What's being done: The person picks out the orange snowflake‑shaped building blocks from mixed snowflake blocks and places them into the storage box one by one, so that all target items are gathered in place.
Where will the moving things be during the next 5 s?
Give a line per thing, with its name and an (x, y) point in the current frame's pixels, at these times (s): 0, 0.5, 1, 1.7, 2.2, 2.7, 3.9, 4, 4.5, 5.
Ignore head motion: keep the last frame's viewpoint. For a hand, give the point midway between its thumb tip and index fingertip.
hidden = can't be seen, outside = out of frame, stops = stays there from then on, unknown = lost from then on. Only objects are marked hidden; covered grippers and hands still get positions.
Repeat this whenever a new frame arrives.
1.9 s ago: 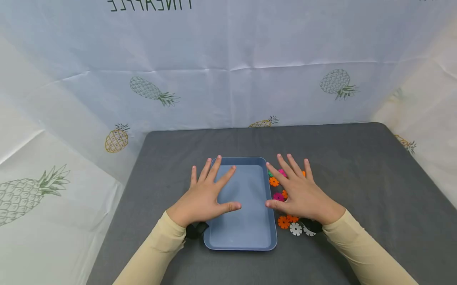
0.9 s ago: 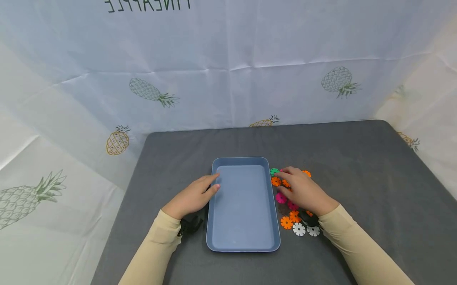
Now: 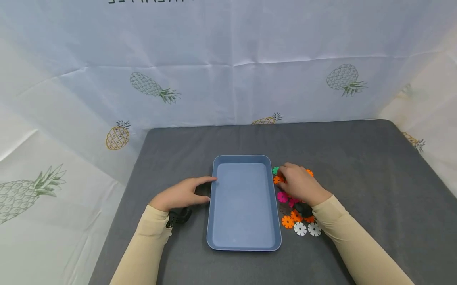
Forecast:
orange snowflake block: (277, 180) (277, 177) (274, 163) (242, 162) (230, 165) (225, 166) (220, 168) stops
right hand: (279, 183) (278, 180) (276, 165) (244, 162) (234, 165) (231, 169) (227, 170) (226, 170) (223, 168) (234, 160)

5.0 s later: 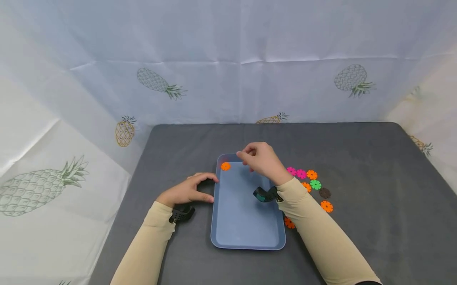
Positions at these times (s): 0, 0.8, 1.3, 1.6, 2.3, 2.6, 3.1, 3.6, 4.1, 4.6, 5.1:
orange snowflake block: (294, 184) (294, 184) (294, 184) (293, 184) (292, 183) (292, 183) (288, 178) (280, 169) (272, 165) (257, 168) (247, 167)
right hand: (239, 158) (278, 168) (290, 179) (292, 182) (293, 186) (293, 186) (292, 178) (285, 169) (277, 166) (262, 167) (251, 166)

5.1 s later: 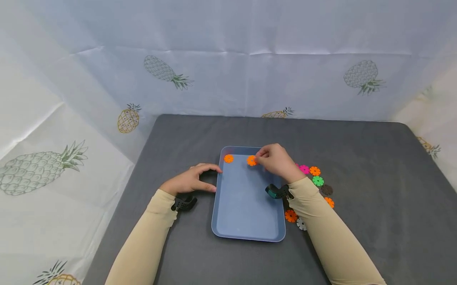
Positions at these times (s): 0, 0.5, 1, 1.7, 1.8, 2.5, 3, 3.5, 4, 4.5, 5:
orange snowflake block: (252, 161) (242, 163) (232, 167) (228, 168) stops
right hand: (255, 160) (244, 163) (235, 167) (232, 168) (231, 169) (231, 169) (232, 168) (234, 166) (236, 165) (239, 167) (247, 170)

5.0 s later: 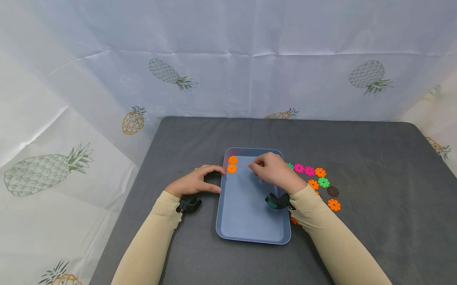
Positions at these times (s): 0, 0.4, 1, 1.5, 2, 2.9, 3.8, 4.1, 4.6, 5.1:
orange snowflake block: (302, 190) (302, 190) (302, 190) (302, 190) (302, 190) (301, 189) (301, 189) (300, 189) (295, 182) (288, 175)
right hand: (251, 171) (258, 175) (273, 178) (284, 179) (295, 185) (302, 191) (304, 194) (304, 192) (298, 182) (290, 174)

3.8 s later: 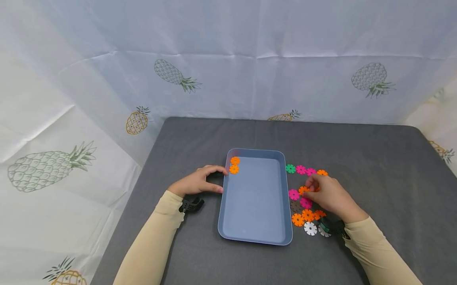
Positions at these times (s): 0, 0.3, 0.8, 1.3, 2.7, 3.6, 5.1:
orange snowflake block: (303, 190) (302, 189) (297, 183) (290, 176) (261, 170) (237, 173) (233, 177)
right hand: (307, 195) (307, 192) (301, 183) (293, 174) (264, 170) (242, 174) (235, 176)

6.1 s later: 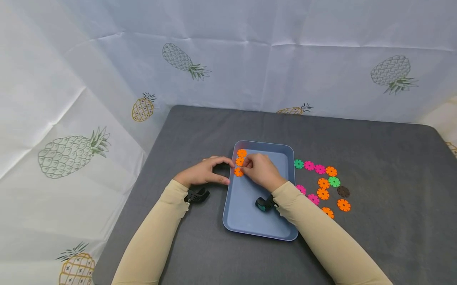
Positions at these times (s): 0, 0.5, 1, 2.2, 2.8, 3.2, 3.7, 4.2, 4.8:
right hand: (242, 171) (243, 169) (243, 169) (260, 172) (285, 176) (298, 188) (309, 214) (308, 222) (310, 222)

